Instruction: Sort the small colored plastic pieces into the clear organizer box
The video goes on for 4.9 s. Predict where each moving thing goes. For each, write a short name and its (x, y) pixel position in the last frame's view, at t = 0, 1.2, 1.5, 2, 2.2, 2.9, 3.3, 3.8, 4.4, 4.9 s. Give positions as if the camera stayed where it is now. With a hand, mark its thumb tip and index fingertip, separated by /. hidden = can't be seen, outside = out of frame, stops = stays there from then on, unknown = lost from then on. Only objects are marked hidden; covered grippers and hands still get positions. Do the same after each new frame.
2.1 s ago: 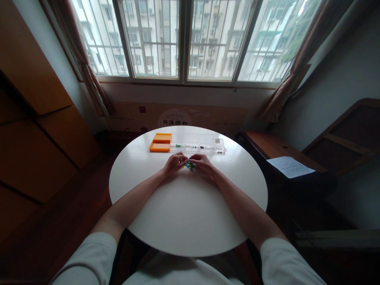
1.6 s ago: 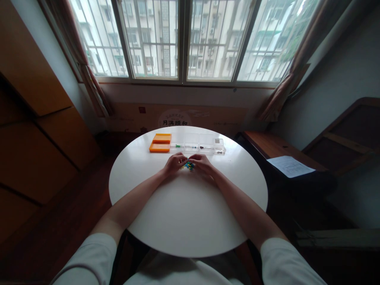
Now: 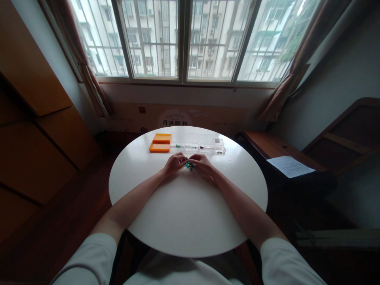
small blue plastic piece: (188, 159) (188, 159) (188, 159) (188, 159) (188, 159) (189, 159) (193, 156) (196, 148) stops
left hand: (188, 161)/(188, 161) (188, 161)/(187, 161) (188, 161)/(188, 161) (188, 161)/(188, 161) (188, 161)/(188, 161) (187, 161)/(188, 161) (186, 158)/(186, 159) (184, 156)/(185, 157) (176, 152)/(176, 153) (177, 155)/(176, 156)
right hand: (189, 161)/(189, 161) (189, 161)/(189, 161) (189, 161)/(189, 160) (189, 161)/(189, 161) (189, 161)/(189, 161) (189, 160)/(189, 160) (193, 156)/(194, 156) (195, 149)/(197, 149) (195, 151)/(194, 149) (192, 163)/(193, 163)

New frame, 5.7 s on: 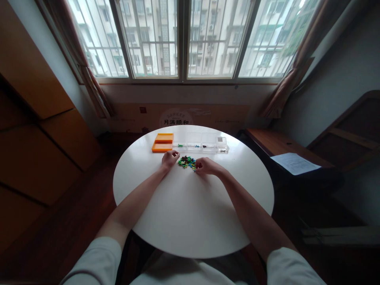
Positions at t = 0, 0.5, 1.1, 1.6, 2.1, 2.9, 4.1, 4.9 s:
small green and yellow plastic piece: (195, 167) (194, 167) (194, 167) (194, 166) (194, 159) (191, 158) stops
left hand: (179, 154)/(179, 155) (179, 154)/(178, 155) (179, 154)/(178, 155) (180, 154)/(179, 155) (184, 154)/(184, 155) (191, 161)/(191, 160) stops
right hand: (198, 171)/(197, 170) (197, 171)/(196, 170) (197, 170)/(194, 169) (196, 169)/(194, 168) (193, 160)/(194, 160) stops

